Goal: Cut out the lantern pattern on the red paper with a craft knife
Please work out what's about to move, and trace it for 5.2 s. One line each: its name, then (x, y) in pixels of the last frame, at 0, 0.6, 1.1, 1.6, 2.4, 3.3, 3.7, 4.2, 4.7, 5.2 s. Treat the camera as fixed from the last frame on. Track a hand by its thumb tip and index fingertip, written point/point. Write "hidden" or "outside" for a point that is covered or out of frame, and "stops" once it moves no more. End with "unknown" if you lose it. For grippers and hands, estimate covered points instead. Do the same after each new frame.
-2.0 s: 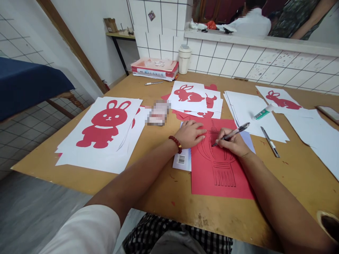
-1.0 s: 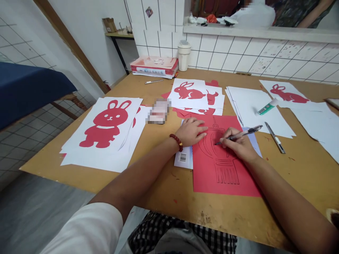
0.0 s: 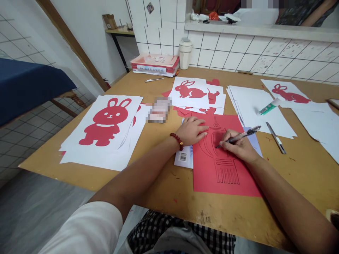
right hand: (218, 142)/(226, 145) (218, 144)/(226, 147) (218, 147)/(227, 148) (219, 148)/(227, 150) (221, 147)/(227, 149) (218, 140)/(225, 143) (218, 139)/(225, 142) (219, 137)/(225, 141) (219, 136)/(224, 139) (219, 133)/(224, 137)

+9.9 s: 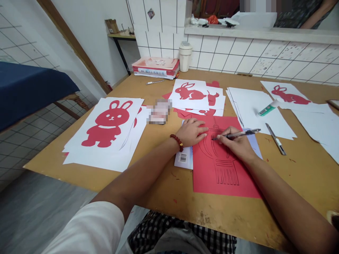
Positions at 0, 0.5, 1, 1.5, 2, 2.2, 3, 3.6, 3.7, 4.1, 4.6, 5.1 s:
right hand: (216, 136)/(222, 139) (221, 135)/(227, 139) (217, 136)/(223, 141) (217, 136)/(222, 140) (216, 137)/(223, 141) (216, 138)/(223, 141) (216, 139)/(222, 142) (216, 140)/(223, 143) (216, 140)/(222, 143) (216, 141)/(223, 143) (216, 141)/(223, 145) (216, 143)/(223, 146)

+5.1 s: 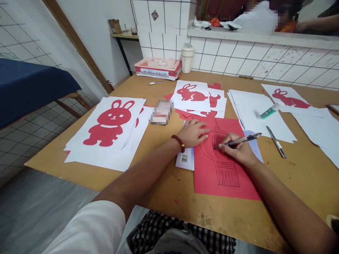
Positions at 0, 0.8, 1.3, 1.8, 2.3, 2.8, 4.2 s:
black pen: (238, 141) (238, 141) (238, 142) (238, 143) (238, 143) (240, 144) (247, 132)
left hand: (207, 136)/(209, 132) (207, 136)/(209, 132) (207, 136)/(209, 132) (207, 136)/(209, 133) (207, 136)/(209, 132) (207, 136)/(209, 132) (207, 135)/(206, 126)
right hand: (218, 144)/(224, 148) (218, 145)/(226, 149) (219, 147)/(225, 150) (218, 148)/(225, 151) (218, 150)/(226, 152) (219, 153)/(227, 154) (230, 132)/(234, 135)

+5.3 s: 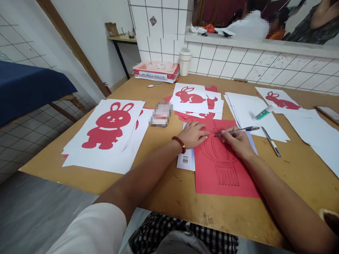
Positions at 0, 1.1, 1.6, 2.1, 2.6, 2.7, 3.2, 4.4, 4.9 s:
black pen: (237, 131) (237, 133) (237, 133) (237, 134) (238, 134) (236, 135) (236, 135) (239, 139) (239, 139)
right hand: (221, 130)/(224, 137) (220, 132)/(224, 138) (220, 133)/(224, 139) (219, 133)/(224, 139) (220, 135)/(225, 140) (220, 135)/(224, 140) (219, 136)/(224, 141) (221, 139)/(225, 145) (221, 139)/(225, 145)

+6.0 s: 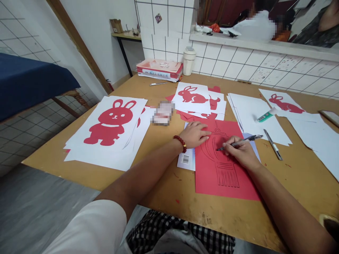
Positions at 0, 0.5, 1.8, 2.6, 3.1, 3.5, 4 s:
right hand: (222, 143)/(226, 149) (222, 144)/(227, 150) (221, 146)/(228, 152) (222, 148)/(228, 153) (222, 148)/(229, 154) stops

